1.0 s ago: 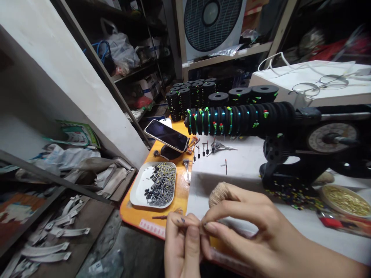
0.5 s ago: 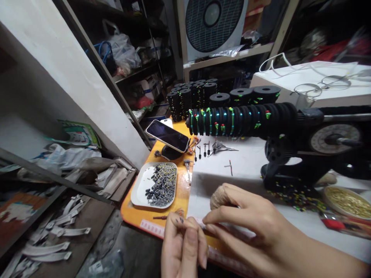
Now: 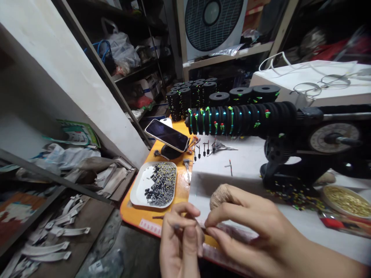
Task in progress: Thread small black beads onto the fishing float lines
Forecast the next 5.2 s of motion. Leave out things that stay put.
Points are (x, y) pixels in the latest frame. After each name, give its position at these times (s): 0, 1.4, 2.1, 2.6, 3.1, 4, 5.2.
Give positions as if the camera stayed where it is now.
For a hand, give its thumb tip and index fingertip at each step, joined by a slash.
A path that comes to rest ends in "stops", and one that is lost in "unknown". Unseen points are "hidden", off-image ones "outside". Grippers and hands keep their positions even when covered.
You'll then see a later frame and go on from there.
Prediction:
bundle of orange stopper beads on wire loops: (159, 218) (159, 218) (159, 218) (171, 219) (193, 211) (181, 211) (175, 221)
right hand: (217, 225)/(210, 237) (249, 149)/(229, 143) (221, 246)/(216, 255) (209, 244)/(202, 247) (212, 223)/(205, 235) (213, 215)/(207, 225) (214, 221)/(203, 228)

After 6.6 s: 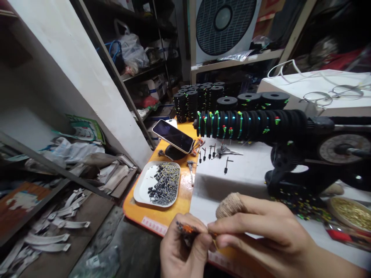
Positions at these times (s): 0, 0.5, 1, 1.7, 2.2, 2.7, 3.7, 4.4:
bundle of orange stopper beads on wire loops: (181, 215) (178, 214) (184, 201) stops
right hand: (222, 240)/(209, 239) (226, 209)/(224, 221) (218, 211)/(215, 225) (221, 221)/(216, 235) (217, 224)/(209, 235) (217, 234)/(207, 236) (219, 219)/(214, 233) (224, 229)/(234, 245)

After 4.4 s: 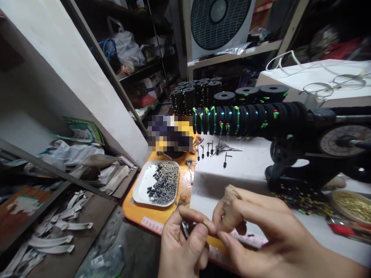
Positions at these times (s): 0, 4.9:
left hand: (204, 223)/(198, 226) (189, 222)/(193, 223)
right hand: (223, 228)/(233, 245) (217, 234)/(210, 244)

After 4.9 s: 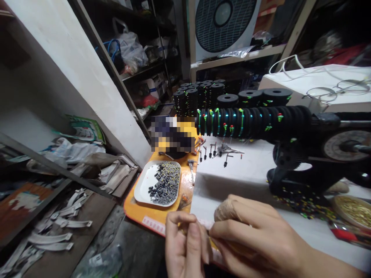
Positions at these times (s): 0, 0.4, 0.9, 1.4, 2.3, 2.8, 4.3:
bundle of orange stopper beads on wire loops: (184, 202) (184, 202) (181, 205) (208, 220) (207, 224) (184, 216) (171, 225)
left hand: (191, 222)/(195, 223) (164, 209)/(171, 207) (178, 212)/(176, 213) (208, 224)/(205, 230) (210, 228)/(210, 235) (205, 223)/(202, 225) (179, 221)/(180, 229)
right hand: (219, 235)/(212, 244) (224, 215)/(228, 231) (220, 220)/(218, 237) (219, 217)/(212, 225) (215, 220)/(211, 230) (216, 223)/(214, 235) (227, 220)/(230, 233)

